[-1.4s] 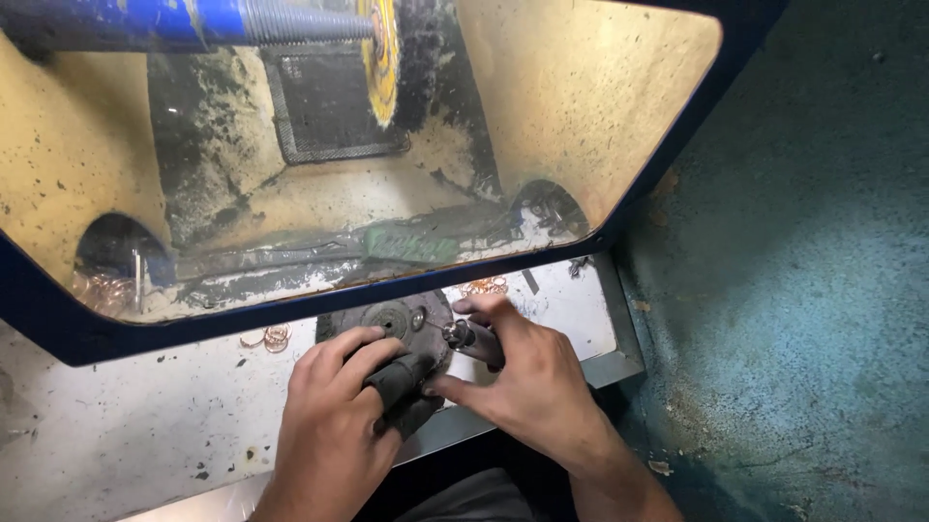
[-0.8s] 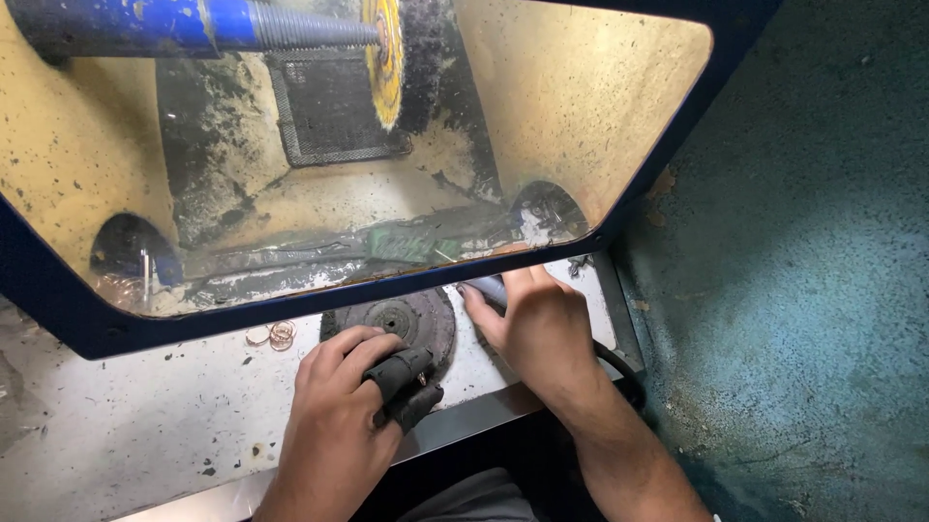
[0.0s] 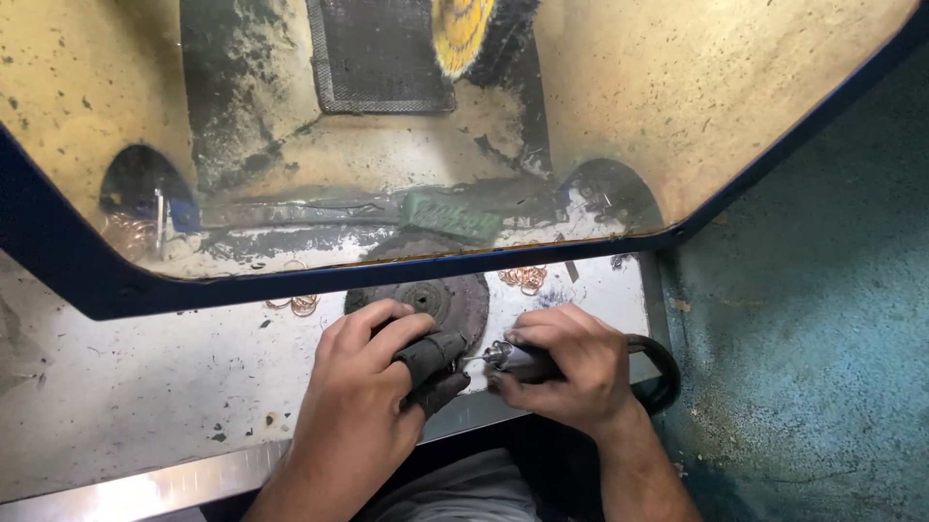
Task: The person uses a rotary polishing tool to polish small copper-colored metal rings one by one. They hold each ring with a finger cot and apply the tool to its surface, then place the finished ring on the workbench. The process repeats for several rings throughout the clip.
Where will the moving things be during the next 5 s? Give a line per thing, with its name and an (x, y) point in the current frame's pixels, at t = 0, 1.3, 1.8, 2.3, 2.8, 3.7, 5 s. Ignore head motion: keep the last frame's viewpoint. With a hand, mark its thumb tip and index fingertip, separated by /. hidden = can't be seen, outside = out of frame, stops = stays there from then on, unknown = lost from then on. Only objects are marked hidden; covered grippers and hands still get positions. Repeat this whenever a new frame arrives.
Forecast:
rotary polishing handpiece with black cable: (525, 361) (518, 354) (516, 354) (517, 353) (513, 355) (518, 358) (571, 328)
left hand: (446, 385)/(422, 380) (451, 381)/(432, 359) (436, 381)/(434, 353) (435, 383)/(429, 365) (423, 387)/(431, 360) (430, 388)/(418, 376) (445, 380)/(414, 382)
right hand: (491, 370)/(516, 333) (488, 369)/(509, 328) (488, 366)/(505, 329) (487, 368)/(508, 328) (483, 370)/(503, 329) (487, 366)/(505, 330) (541, 334)/(581, 313)

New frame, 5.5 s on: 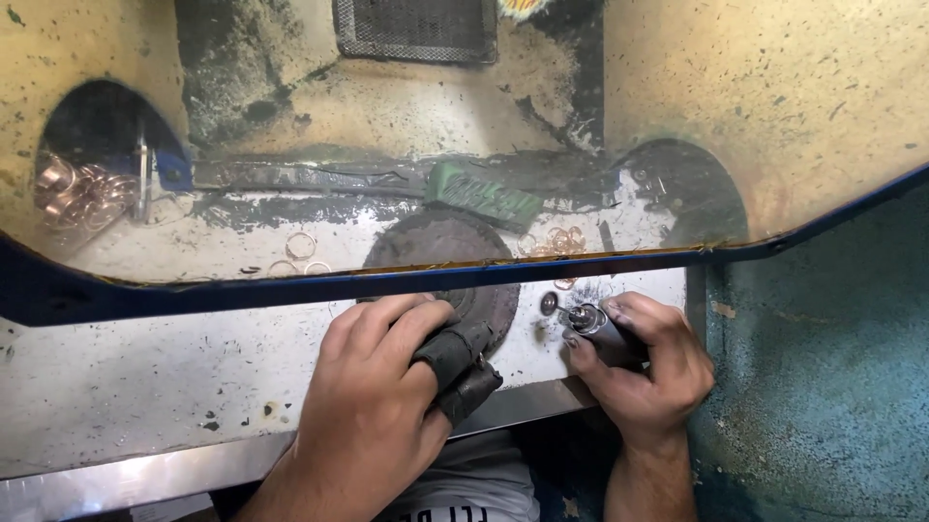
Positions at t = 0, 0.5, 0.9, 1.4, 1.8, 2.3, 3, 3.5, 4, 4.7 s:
rotary polishing handpiece with black cable: (602, 334) (605, 332) (620, 341) (674, 334) (572, 253) (579, 257) (565, 296) (528, 328) (554, 326) (582, 267)
left hand: (437, 399)/(429, 382) (448, 390)/(438, 389) (329, 332)/(252, 329) (292, 385)/(274, 315) (356, 412)/(356, 340) (368, 421)/(356, 353) (372, 425)/(355, 351) (447, 406)/(443, 373) (471, 391)/(435, 383) (463, 391)/(432, 380)
right hand: (575, 339)/(615, 316) (577, 336)/(616, 314) (590, 341)/(623, 318) (631, 333)/(675, 311) (538, 252)/(563, 213) (559, 258)/(573, 219) (529, 327)/(536, 268) (499, 367)/(506, 300) (493, 370)/(542, 293) (549, 259)/(596, 226)

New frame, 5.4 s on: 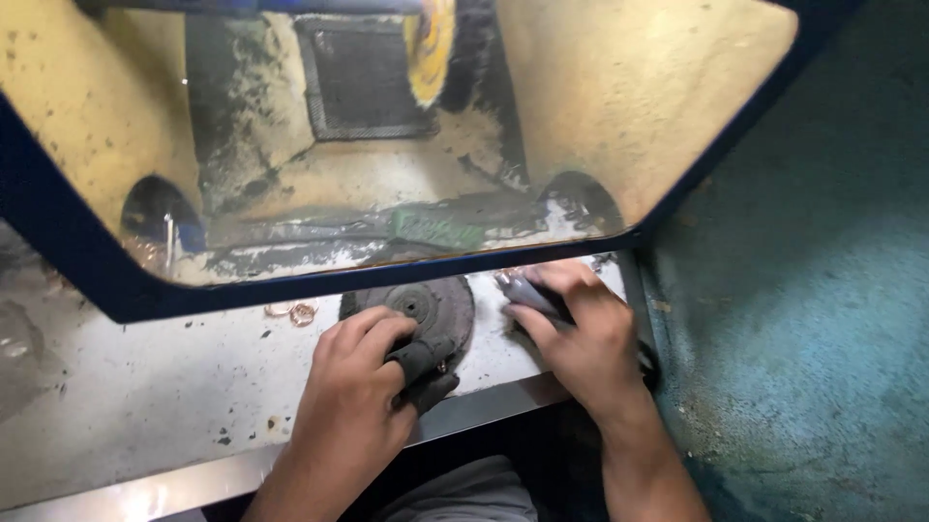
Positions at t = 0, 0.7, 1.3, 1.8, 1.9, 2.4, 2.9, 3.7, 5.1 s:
rotary polishing handpiece with black cable: (531, 297) (501, 351) (501, 349) (500, 349) (499, 348) (497, 348) (498, 347) (496, 349) (546, 331)
left hand: (408, 397)/(399, 391) (398, 404)/(388, 403) (399, 404)/(389, 399) (402, 402)/(396, 391) (402, 400)/(398, 391) (400, 402)/(405, 379) (396, 404)/(397, 390) (402, 401)/(404, 381) (431, 382)/(405, 382)
right hand: (508, 305)/(533, 275) (476, 364)/(493, 330) (479, 364)/(492, 329) (479, 364)/(493, 330) (479, 362)/(494, 328) (473, 363)/(488, 328) (476, 363)/(490, 326) (476, 363)/(487, 331) (509, 347)/(548, 311)

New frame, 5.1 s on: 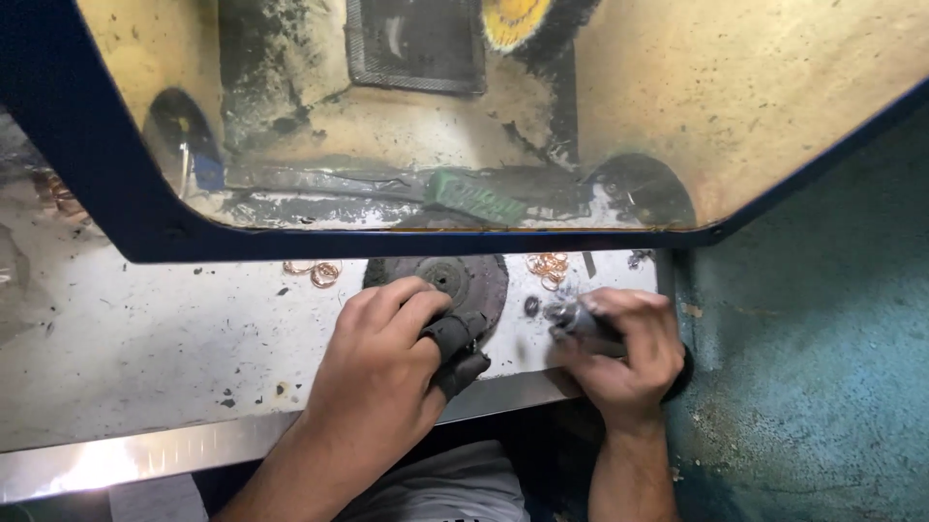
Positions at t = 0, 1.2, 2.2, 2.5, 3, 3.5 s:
rotary polishing handpiece with black cable: (589, 326) (588, 315) (621, 261) (560, 250) (559, 272) (515, 317)
small copper ring: (475, 347) (408, 326) hidden hidden hidden hidden
left hand: (456, 366)/(428, 363) (374, 360)/(370, 290) (429, 384)/(425, 338) (415, 384)/(408, 329) (414, 382)/(408, 332) (411, 385)/(397, 320)
right hand: (547, 338)/(592, 305) (566, 322)/(590, 298) (593, 263)/(625, 273) (539, 250)/(549, 207) (541, 293)/(554, 285) (497, 338)/(499, 281)

